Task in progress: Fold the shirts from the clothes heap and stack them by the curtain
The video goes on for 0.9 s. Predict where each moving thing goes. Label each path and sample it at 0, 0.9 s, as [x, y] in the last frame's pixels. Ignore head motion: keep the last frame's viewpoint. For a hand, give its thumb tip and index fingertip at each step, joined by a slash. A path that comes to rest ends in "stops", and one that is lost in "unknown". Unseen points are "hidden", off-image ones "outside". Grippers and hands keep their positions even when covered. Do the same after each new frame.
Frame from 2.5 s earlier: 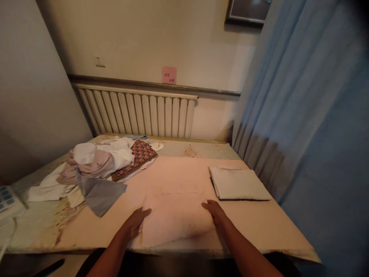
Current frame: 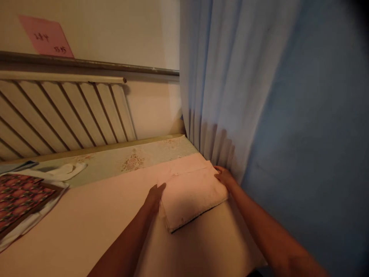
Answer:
left hand: [169, 185]/[169, 185] [189, 190]/[187, 178]
right hand: [215, 174]/[212, 167] [192, 181]/[190, 173]

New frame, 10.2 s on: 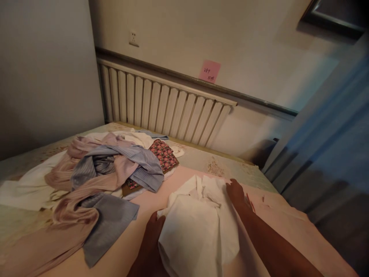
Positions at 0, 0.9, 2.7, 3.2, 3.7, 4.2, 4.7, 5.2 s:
white collared shirt: [197, 223] [197, 225] [199, 223] [219, 262] [222, 271] [223, 275] [222, 276] [217, 270]
left hand: [164, 216]/[166, 213] [170, 213]/[169, 215] [159, 250]/[163, 248] outside outside outside outside outside
right hand: [227, 182]/[226, 177] [188, 187]/[184, 187] outside outside outside outside outside outside

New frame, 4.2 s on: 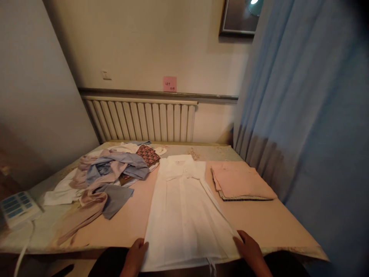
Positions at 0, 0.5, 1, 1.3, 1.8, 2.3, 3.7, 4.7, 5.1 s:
left hand: [149, 240]/[145, 248] [145, 241]/[146, 243] [143, 249]/[144, 249] [142, 250]/[144, 249] [172, 250]/[173, 239] [183, 253]/[189, 246] [176, 234]/[177, 239] stops
right hand: [236, 236]/[234, 235] [217, 219]/[214, 210] [214, 223]/[213, 213] [217, 223]/[214, 213] [218, 223]/[214, 214] [218, 223]/[215, 214] [191, 256]/[189, 251] [190, 256]/[187, 252] [187, 255]/[185, 256]

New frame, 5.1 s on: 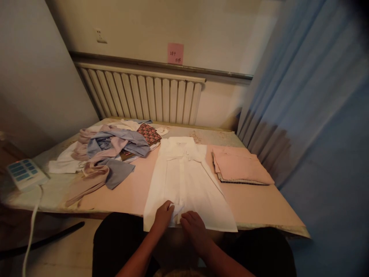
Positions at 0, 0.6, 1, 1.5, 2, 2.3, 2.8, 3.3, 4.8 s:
left hand: [173, 205]/[174, 209] [175, 208]/[175, 214] [179, 214]/[179, 219] [180, 221]/[182, 224] [181, 209]/[184, 204] [179, 210]/[183, 200] [182, 201]/[184, 192] stops
right hand: [182, 223]/[181, 224] [181, 223]/[180, 224] [180, 226]/[177, 223] [186, 233]/[181, 227] [186, 217]/[182, 212] [194, 217]/[188, 211] [193, 214]/[190, 205] stops

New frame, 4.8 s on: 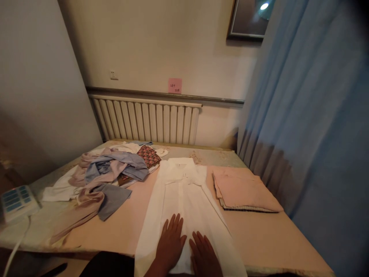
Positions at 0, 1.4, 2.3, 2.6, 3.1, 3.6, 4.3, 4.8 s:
left hand: [182, 235]/[184, 219] [181, 234]/[184, 219] [181, 234]/[184, 219] [181, 235]/[184, 219] [181, 238]/[183, 222] [156, 247]/[158, 243] [130, 231]/[133, 231] [141, 236]/[142, 236]
right hand: [196, 254]/[189, 241] [195, 254]/[189, 241] [196, 254]/[189, 240] [195, 243]/[192, 232] [194, 229]/[189, 219] stops

